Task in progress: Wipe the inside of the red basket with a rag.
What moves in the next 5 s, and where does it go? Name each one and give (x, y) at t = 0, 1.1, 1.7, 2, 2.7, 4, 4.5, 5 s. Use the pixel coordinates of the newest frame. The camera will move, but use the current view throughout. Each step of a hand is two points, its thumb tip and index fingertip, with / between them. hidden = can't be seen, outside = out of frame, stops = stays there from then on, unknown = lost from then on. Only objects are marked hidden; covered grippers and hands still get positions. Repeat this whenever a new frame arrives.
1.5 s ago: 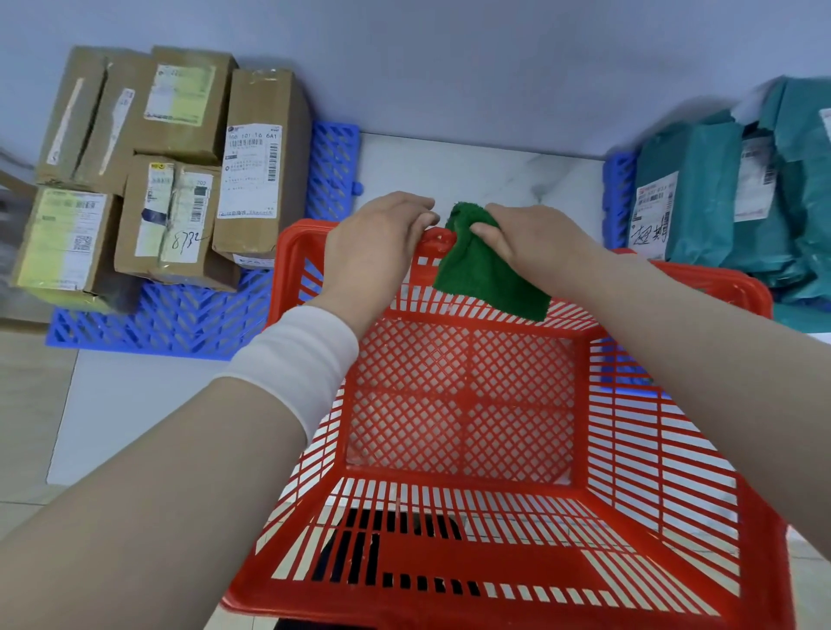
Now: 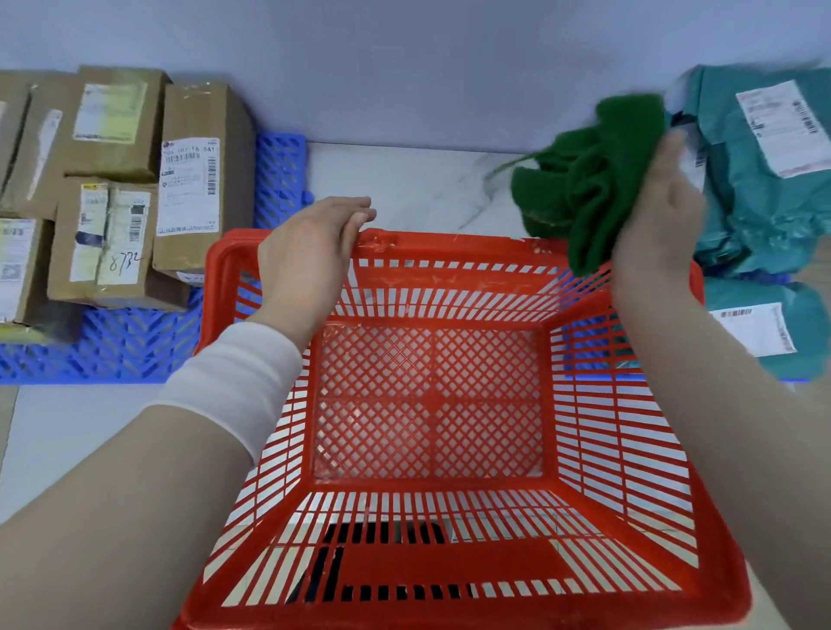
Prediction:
green rag: (591, 182) (512, 258) (404, 280) (502, 239) (444, 210) (447, 233) (492, 253) (489, 326)
left hand: (358, 205)/(370, 204) (363, 209)/(373, 215) (363, 213)/(378, 222) (363, 215)/(376, 222) (365, 212)/(376, 222) (364, 214)/(372, 223) (365, 213)/(369, 222) (366, 207)/(373, 214)
right hand: (670, 132)/(599, 169) (546, 303)/(496, 283) (455, 321)/(405, 315) (512, 277)/(467, 253) (418, 195)/(427, 202) (462, 252)/(458, 216) (509, 283)/(495, 258) (491, 325)/(517, 302)

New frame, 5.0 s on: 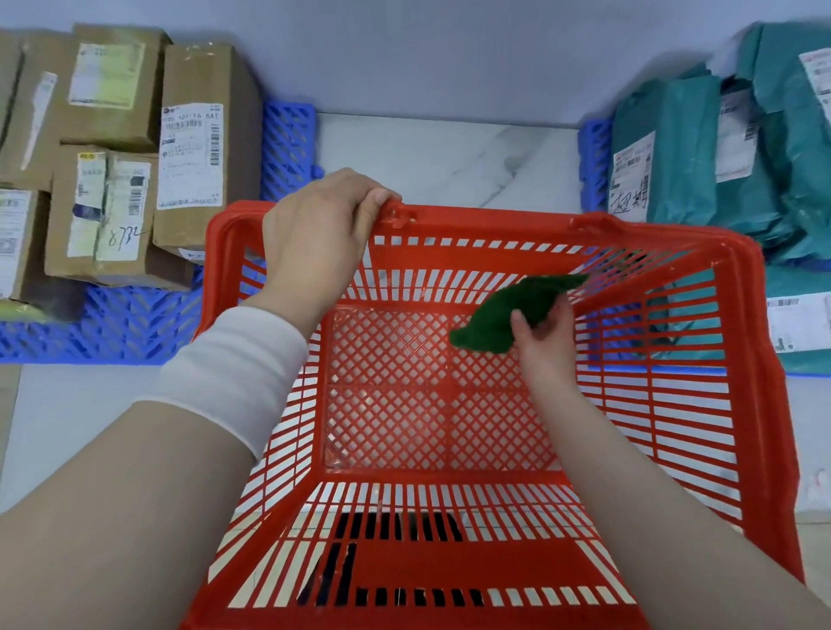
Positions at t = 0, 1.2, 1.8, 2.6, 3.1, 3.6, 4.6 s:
green rag: (510, 313) (439, 325) (385, 352) (533, 339) (526, 369) (422, 429) (401, 455)
left hand: (382, 176)/(389, 186) (372, 409)/(349, 355) (389, 427)/(372, 376) (399, 440)/(376, 380) (404, 407)/(361, 343) (381, 392)/(369, 318) (374, 352)/(361, 310)
right hand: (512, 312)/(541, 288) (461, 352)/(426, 317) (376, 361)/(339, 344) (534, 355)/(550, 321) (539, 360)/(558, 336) (461, 442)/(413, 431) (433, 446)/(384, 443)

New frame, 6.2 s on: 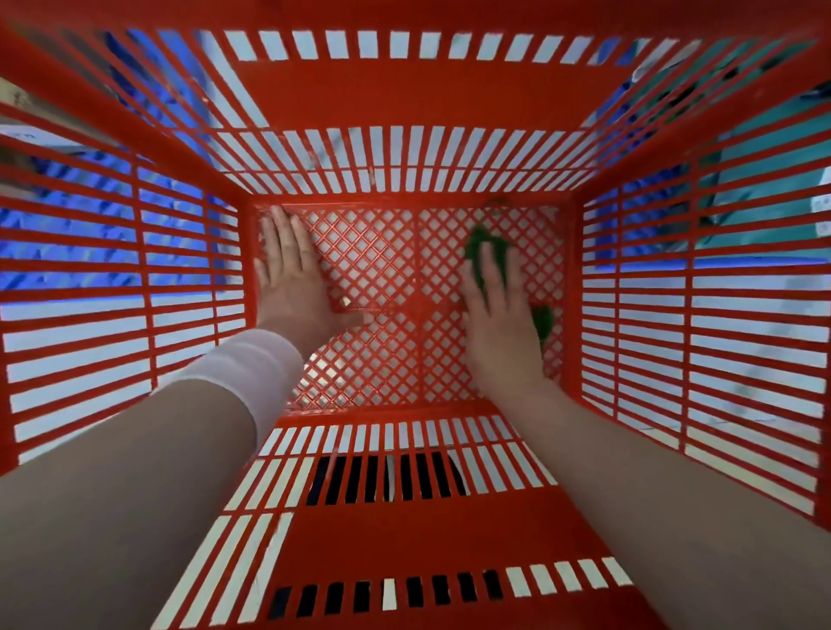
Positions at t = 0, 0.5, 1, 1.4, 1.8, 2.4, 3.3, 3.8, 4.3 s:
red plastic basket: (418, 307) (418, 307) (418, 307) (418, 307) (436, 315) (416, 305) stops
green rag: (497, 279) (554, 349) (419, 414) (600, 333) outside outside (612, 595) outside (67, 595)
left hand: (371, 318)/(292, 213) (371, 316)/(294, 214) (369, 321)/(295, 215) (448, 293)/(422, 202) (785, 21)/outside outside outside/(233, 616) outside outside/(71, 481)
right hand: (480, 311)/(477, 250) (504, 361)/(559, 328) (413, 380)/(411, 392) (595, 283)/(575, 245) (814, 148)/outside (765, 503)/outside outside/(581, 549) (373, 618)/(371, 513) outside/(62, 497)

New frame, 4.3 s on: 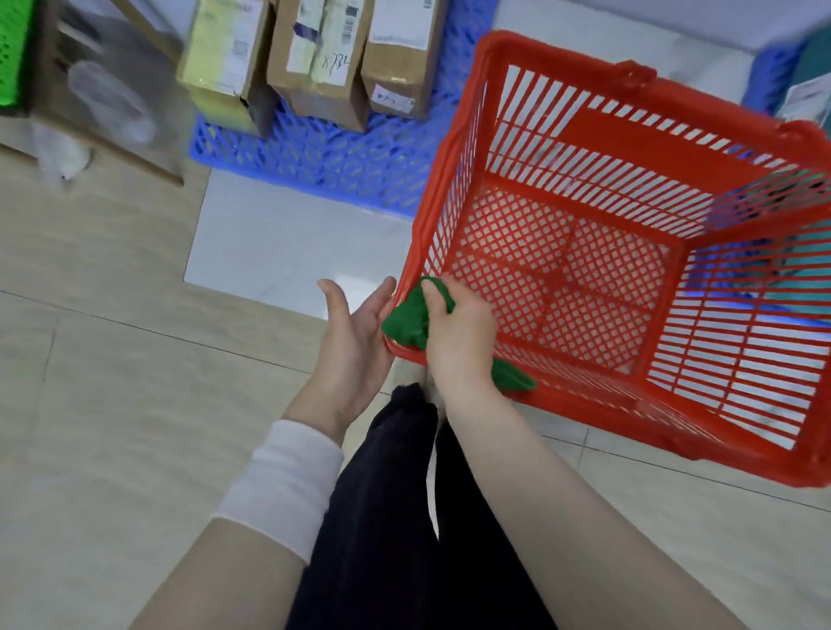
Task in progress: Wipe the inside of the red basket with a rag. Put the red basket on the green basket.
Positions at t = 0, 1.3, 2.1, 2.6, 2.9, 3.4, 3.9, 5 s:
green rag: (426, 321) (527, 208) (515, 269) (509, 204) (582, 242) (622, 277) (798, 297) outside
left hand: (329, 275)/(408, 280) (412, 202)/(403, 171) (466, 284)/(479, 238) (471, 288)/(477, 236) (480, 289)/(482, 232) (516, 266)/(504, 231) (658, 209)/(629, 190) (439, 149)/(423, 179)
right hand: (428, 277)/(428, 278) (555, 159)/(543, 171) (521, 294)/(504, 263) (497, 222)/(489, 183) (589, 264)/(585, 225) (623, 265)/(626, 259) outside/(783, 244) outside

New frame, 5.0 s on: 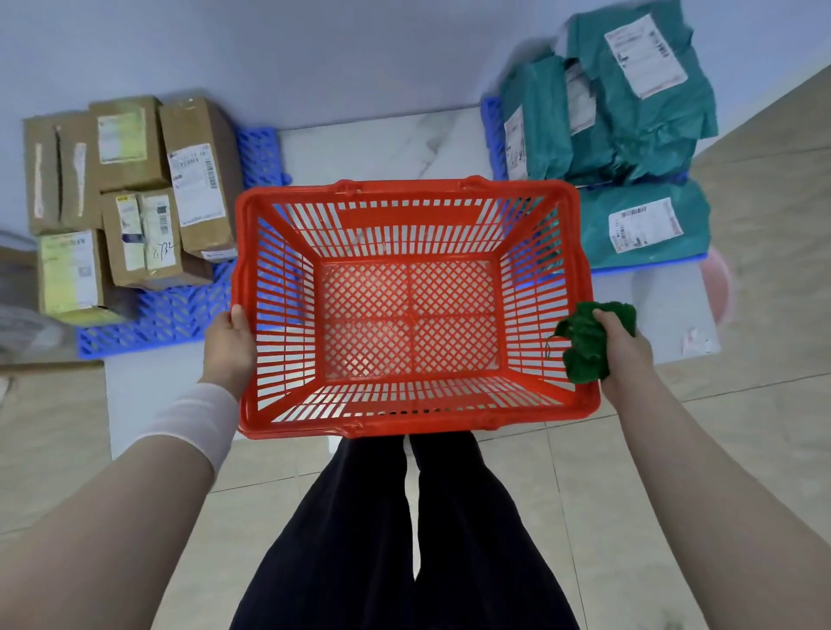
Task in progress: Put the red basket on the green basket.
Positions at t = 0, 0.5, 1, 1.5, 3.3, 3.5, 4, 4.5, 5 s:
red plastic basket: (410, 317) (418, 349) (362, 407) (214, 493) outside outside outside outside outside
green rag: (592, 340) (615, 393) (596, 475) (403, 562) outside outside outside outside outside
left hand: (236, 300)/(246, 316) (224, 337)/(242, 354) (75, 533)/(127, 518) outside unknown
right hand: (590, 309)/(592, 316) (608, 359)/(610, 368) (600, 431)/(594, 442) (379, 529)/(398, 525) outside outside outside outside outside

